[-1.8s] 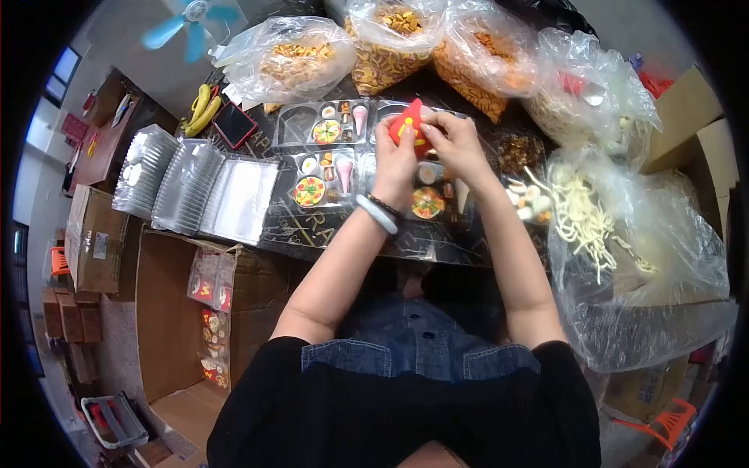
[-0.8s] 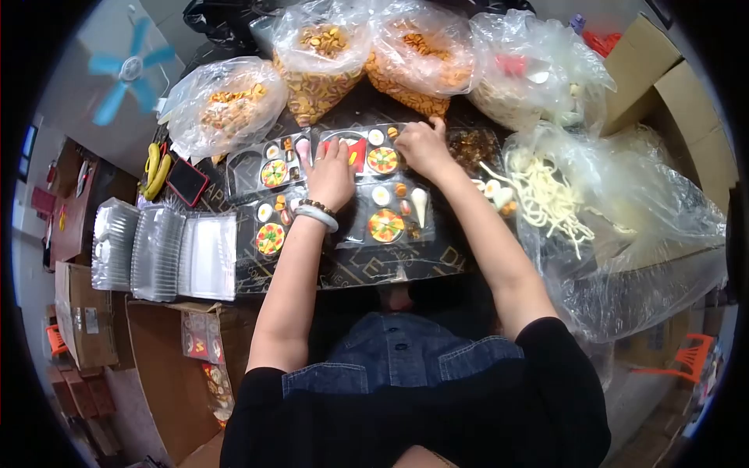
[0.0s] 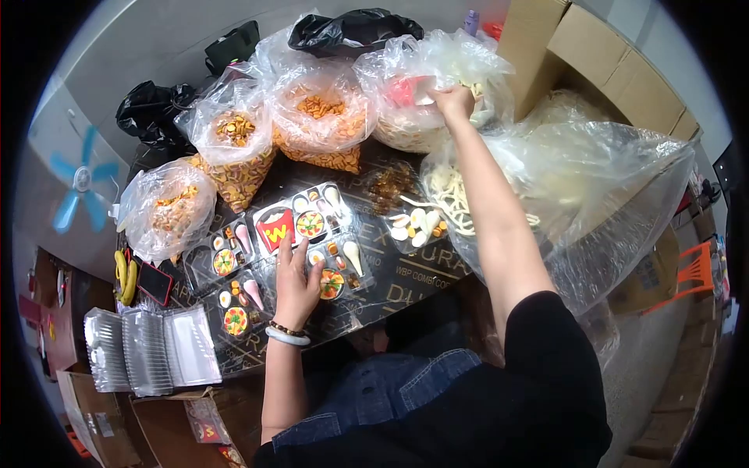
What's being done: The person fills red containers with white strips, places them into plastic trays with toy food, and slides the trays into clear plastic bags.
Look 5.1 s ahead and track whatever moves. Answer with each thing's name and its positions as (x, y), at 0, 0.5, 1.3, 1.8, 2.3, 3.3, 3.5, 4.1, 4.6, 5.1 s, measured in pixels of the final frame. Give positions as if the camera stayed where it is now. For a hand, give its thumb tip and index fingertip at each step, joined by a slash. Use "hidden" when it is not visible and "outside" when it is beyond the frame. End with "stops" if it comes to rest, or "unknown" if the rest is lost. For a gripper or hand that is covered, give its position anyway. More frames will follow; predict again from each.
red fry container with yellow W: (406, 91) (415, 90) (432, 243) (436, 241) (459, 214) (461, 213) (458, 213) (445, 224) (443, 224) (355, 261)
left hand: (319, 264)/(305, 240) (339, 265)/(321, 237) (420, 233)/(424, 219) (423, 230)/(425, 221) (449, 201)/(449, 196) (468, 202)/(457, 194) (463, 200)/(453, 193) (443, 204)/(441, 199) (457, 219)/(443, 208) (367, 253)/(355, 242)
right hand: (427, 93)/(437, 97) (438, 89)/(444, 93) (465, 217)/(466, 216) (479, 203)/(487, 194) (466, 200)/(467, 195) (479, 207)/(475, 199) (471, 201)/(464, 191) (472, 189)/(465, 184) (456, 213)/(451, 202) (379, 267)/(375, 258)

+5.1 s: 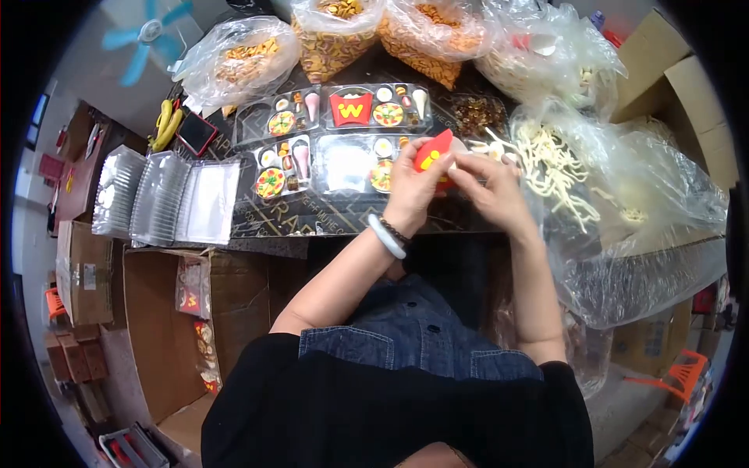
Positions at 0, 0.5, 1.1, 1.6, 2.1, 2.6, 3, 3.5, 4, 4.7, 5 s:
red fry container with yellow W: (433, 156) (330, 208) (317, 194) (346, 163) (351, 160) (355, 162) (358, 161) (345, 167) stops
left hand: (450, 151)/(438, 139) (335, 201)/(328, 189) (326, 188)/(321, 179) (352, 175)/(336, 146) (360, 175)/(349, 149) (357, 174)/(353, 149) (360, 169)/(351, 146) (268, 126)/(259, 132) (260, 130)/(259, 132) (265, 150)/(262, 133) (277, 135)/(274, 130)
right hand: (456, 171)/(452, 162) (349, 206)/(350, 205) (336, 203)/(337, 201) (351, 155)/(343, 145) (411, 147)/(410, 147) (408, 150)/(406, 151) (402, 146)/(407, 146) (436, 156)/(436, 152) (455, 166)/(457, 163) (475, 145)/(474, 142) (506, 142)/(505, 136)

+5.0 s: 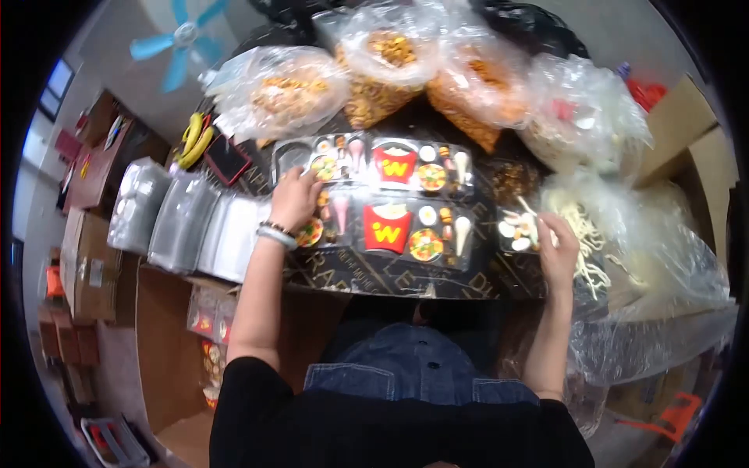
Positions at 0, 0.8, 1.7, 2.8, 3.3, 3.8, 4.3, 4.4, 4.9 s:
red fry container with yellow W: (565, 110) (570, 112) (549, 243) (541, 265) (585, 243) (575, 231) (577, 235) (580, 240) (584, 243)
left hand: (318, 182)/(314, 176) (375, 235)/(373, 210) (542, 245)/(533, 209) (533, 251)/(534, 241) (576, 226)/(578, 219) (571, 216)/(569, 208) (578, 227)/(577, 218) (580, 227)/(579, 220) (585, 230)/(582, 222)
right hand: (541, 223)/(541, 216) (580, 123)/(586, 131) (557, 238)/(561, 238) (579, 233)/(578, 218) (575, 250)/(584, 237) (573, 249)/(582, 238) (585, 236)/(589, 232) (584, 240)/(588, 235) (588, 236)/(587, 236)

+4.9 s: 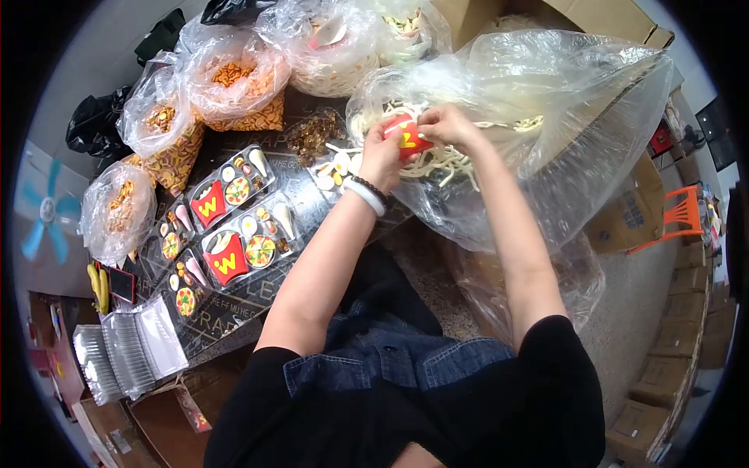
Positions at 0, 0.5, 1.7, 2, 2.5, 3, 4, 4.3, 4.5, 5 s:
red fry container with yellow W: (405, 137) (403, 141) (404, 135) (394, 138) (394, 145) (386, 147) (352, 171) (322, 198) (301, 211) (237, 263)
left hand: (400, 124)/(397, 119) (408, 124)/(397, 124) (402, 121)/(397, 116) (390, 118)/(392, 112) (399, 129)/(393, 126) (385, 131)/(385, 125) (355, 164)/(344, 153) (322, 188)/(315, 178) (296, 199)/(294, 191) (241, 255)/(233, 249)
right hand: (413, 125)/(415, 126) (412, 136)/(408, 135) (408, 132)/(403, 127) (423, 136)/(416, 103) (401, 129)/(394, 123) (419, 112)/(412, 104) (376, 161)/(372, 147) (338, 191)/(331, 186) (327, 208)/(320, 198) (253, 259)/(251, 257)

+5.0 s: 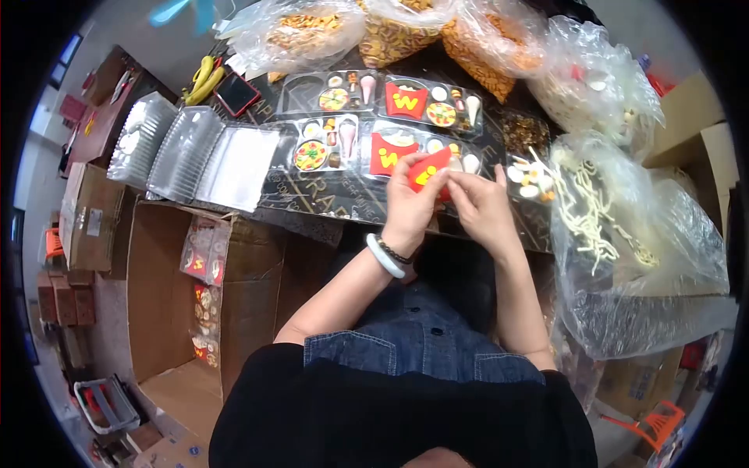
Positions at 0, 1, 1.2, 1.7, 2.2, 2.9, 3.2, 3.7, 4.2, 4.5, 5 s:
red fry container with yellow W: (431, 172) (303, 94) (304, 96) (307, 93) (303, 93) stops
red fry container with yellow W: hidden hidden hidden (575, 63) (584, 73) (595, 81) (584, 140) (565, 216) (565, 221) stops
large clear plastic bag of white strips: (632, 243) (632, 243) (632, 243) (632, 243) (632, 243) (632, 243) (632, 243) (642, 257) stops
left hand: (444, 169)/(430, 157) (303, 102)/(290, 80) (306, 102)/(293, 79) (309, 102)/(300, 93) (303, 100)/(292, 79) (433, 156)/(429, 129) (535, 158)/(521, 121) (560, 206)/(562, 194) (553, 199)/(557, 200) (559, 211)/(559, 201) (566, 215)/(563, 203)
right hand: (452, 183)/(447, 179) (303, 84)/(304, 83) (302, 89)/(306, 89) (329, 84)/(332, 79) (601, 87)/(608, 91) (611, 96)/(611, 101) (600, 153)/(600, 153) (663, 192)/(669, 190) (643, 257)/(650, 234) (631, 219)/(637, 211) (597, 222)/(605, 202)

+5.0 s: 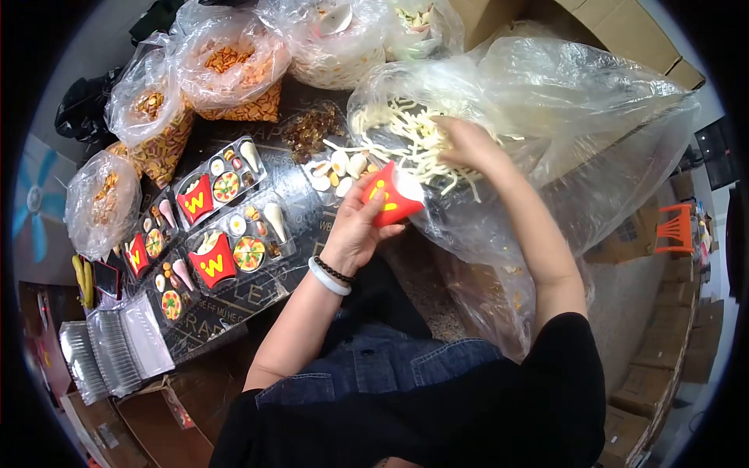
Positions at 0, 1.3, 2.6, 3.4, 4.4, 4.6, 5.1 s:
red fry container with yellow W: (391, 195) (391, 180) (393, 159) (384, 164) (249, 252) (195, 303) (141, 315)
left hand: (383, 189)/(380, 173) (383, 170)/(378, 157) (394, 141)/(394, 131) (377, 146)/(380, 134) (257, 244)/(247, 228) (206, 289)/(192, 278) (152, 315)/(133, 315)
right hand: (443, 150)/(438, 124) (429, 120)/(432, 115) (418, 135)/(410, 130) (419, 157)/(411, 140) (275, 243)/(274, 237) (214, 298)/(212, 292) (141, 309)/(146, 305)

